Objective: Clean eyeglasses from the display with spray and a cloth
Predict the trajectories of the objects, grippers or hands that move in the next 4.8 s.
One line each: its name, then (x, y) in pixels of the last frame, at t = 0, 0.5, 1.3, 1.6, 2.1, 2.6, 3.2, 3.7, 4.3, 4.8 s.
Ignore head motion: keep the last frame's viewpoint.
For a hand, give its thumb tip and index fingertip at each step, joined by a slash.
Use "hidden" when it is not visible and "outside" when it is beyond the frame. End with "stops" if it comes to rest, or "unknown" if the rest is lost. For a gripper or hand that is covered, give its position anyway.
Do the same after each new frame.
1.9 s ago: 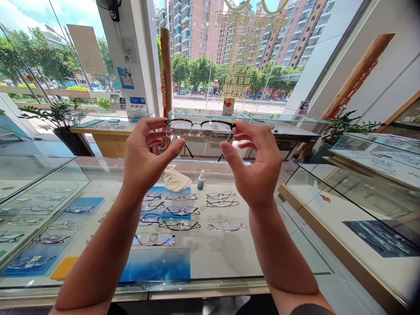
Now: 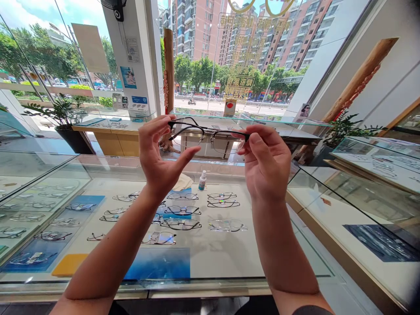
black half-rim eyeglasses: (208, 132) (208, 134) (209, 155) (210, 154) (220, 142) (214, 143) (208, 147) (223, 161) (246, 136) (236, 138)
left hand: (202, 149)/(171, 120) (204, 148)/(173, 120) (211, 172)/(198, 136) (212, 170)/(200, 133) (207, 169)/(199, 130) (212, 161)/(214, 159) (216, 158)/(210, 162) (231, 165)/(225, 169) (259, 157)/(254, 168) (265, 147)/(255, 166)
right hand: (250, 136)/(241, 130) (246, 135)/(239, 132) (212, 155)/(212, 158) (213, 156)/(213, 162) (222, 147)/(223, 151) (216, 151)/(215, 156) (209, 158)/(212, 163) (240, 165)/(244, 175) (264, 156)/(261, 169) (261, 162)/(258, 174)

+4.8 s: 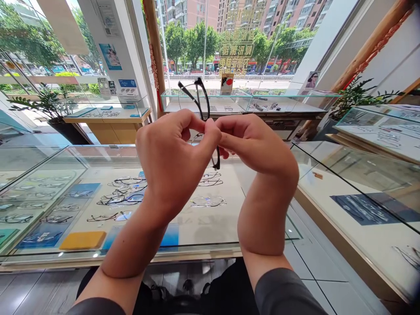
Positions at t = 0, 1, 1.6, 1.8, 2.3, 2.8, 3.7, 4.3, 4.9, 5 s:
black half-rim eyeglasses: (205, 114) (206, 194) stops
thin dark-framed eyeglasses with tag: (210, 183) (210, 183) (213, 182) (213, 182) (213, 181) (183, 138) (173, 127) stops
left hand: (211, 118)/(205, 140) (206, 185)/(204, 188) (203, 189)/(201, 192) (206, 187)/(202, 187) (205, 178)/(204, 180) (179, 138)/(175, 142) (164, 129)/(163, 135) (164, 132)/(164, 136) stops
right hand: (199, 134)/(213, 148) (247, 127)/(244, 132) (267, 116)/(251, 114) (270, 114)/(253, 112) (252, 113)/(264, 119) (202, 134)/(209, 137) (162, 141)/(182, 142) (167, 137)/(174, 135) (179, 135)/(181, 137) (182, 133)/(182, 136)

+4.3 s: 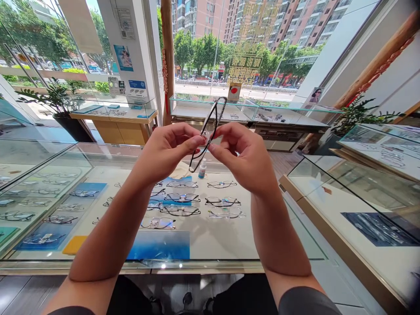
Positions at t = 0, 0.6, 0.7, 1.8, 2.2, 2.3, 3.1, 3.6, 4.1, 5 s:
thin dark-framed eyeglasses with tag: (208, 135) (208, 136) (207, 135) (210, 130) (211, 134) (210, 134) (210, 136) (210, 133) (193, 110) (207, 123)
left hand: (210, 140)/(202, 143) (208, 141)/(200, 144) (206, 140)/(198, 143) (210, 138)/(198, 141) (213, 143)/(202, 144) (213, 144)/(202, 145) (213, 146)/(203, 147) (212, 142)/(202, 143) (193, 120)/(185, 122) (206, 135)/(200, 137)
right hand: (207, 144)/(212, 142) (217, 143)/(218, 145) (220, 141)/(220, 144) (210, 149)/(209, 158) (206, 150)/(213, 161) (207, 149)/(213, 161) (207, 150)/(213, 161) (209, 146)/(218, 156) (219, 137)/(218, 145) (217, 149)/(211, 160)

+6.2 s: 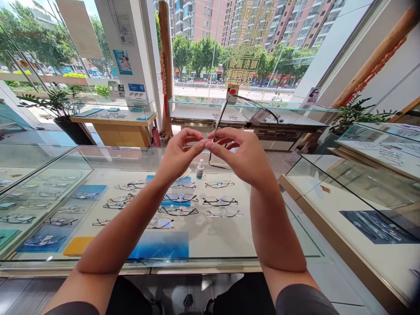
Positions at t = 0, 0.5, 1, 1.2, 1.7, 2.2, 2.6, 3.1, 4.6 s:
thin dark-framed eyeglasses with tag: (220, 125) (224, 125) (226, 124) (227, 124) (227, 127) (223, 126) (220, 125) (199, 139) (212, 131)
small white spray bottle: (199, 169) (199, 169) (201, 159) (197, 140) (159, 127) (171, 136) (165, 129) (173, 148) (142, 130)
left hand: (208, 144)/(203, 142) (208, 177)/(206, 167) (205, 166)/(206, 156) (201, 149)/(204, 135) (163, 107)/(159, 98) (162, 102)/(180, 128) (158, 100)/(185, 126) (183, 126)/(183, 148) (151, 125)/(148, 131)
right hand: (204, 143)/(205, 141) (210, 143)/(211, 140) (211, 141)/(212, 139) (212, 139)/(214, 138) (217, 132)/(213, 137) (213, 135)/(207, 139) (213, 136)/(205, 141) (192, 147)/(187, 153) (209, 127)/(202, 134)

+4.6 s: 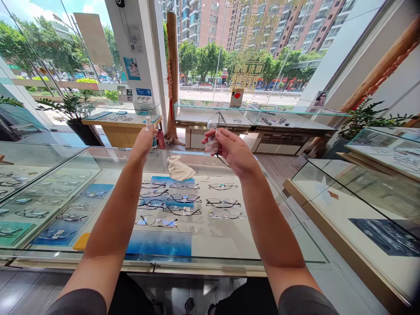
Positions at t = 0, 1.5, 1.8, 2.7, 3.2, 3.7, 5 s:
thin dark-framed eyeglasses with tag: (215, 134) (215, 135) (216, 134) (217, 133) (214, 135) (212, 133) (221, 127)
small white spray bottle: (150, 133) (157, 163) hidden hidden hidden hidden (156, 160)
beige cleaning cloth: (180, 169) (180, 169) (181, 171) (183, 153) (187, 162) (195, 164) (205, 164)
left hand: (157, 128)/(155, 133) (162, 161)/(153, 152) (178, 155)/(174, 153) (182, 143)/(179, 138) (196, 139)/(190, 133) (197, 138)/(189, 133) (215, 146)/(215, 146)
right hand: (213, 130)/(206, 137) (214, 130)/(207, 137) (215, 129)/(208, 136) (215, 130)/(207, 136) (211, 132)/(204, 137) (206, 136)/(201, 141) (213, 134)/(205, 135)

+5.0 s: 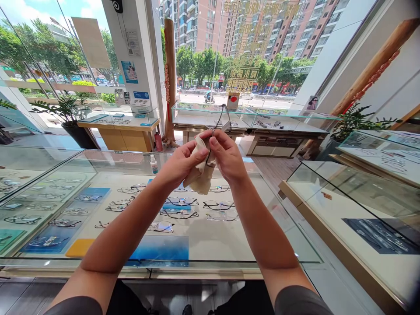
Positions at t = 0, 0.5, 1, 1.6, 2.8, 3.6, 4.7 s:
thin dark-framed eyeglasses with tag: (217, 131) (220, 130) (215, 131) (210, 124) (210, 127) (213, 134) (200, 150)
beige cleaning cloth: (200, 168) (208, 165) (206, 168) (201, 165) (199, 163) (187, 148) (190, 155)
left hand: (211, 149)/(211, 149) (207, 147)/(211, 153) (212, 157)/(212, 160) (210, 144)/(207, 152) (213, 149)/(209, 145) (182, 126)/(187, 147) (202, 147)/(197, 143)
right hand: (208, 138)/(201, 139) (216, 134)/(206, 136) (212, 139)/(198, 130) (209, 137)/(190, 129) (206, 135)/(202, 141) (211, 136)/(208, 142) (197, 152)/(197, 158)

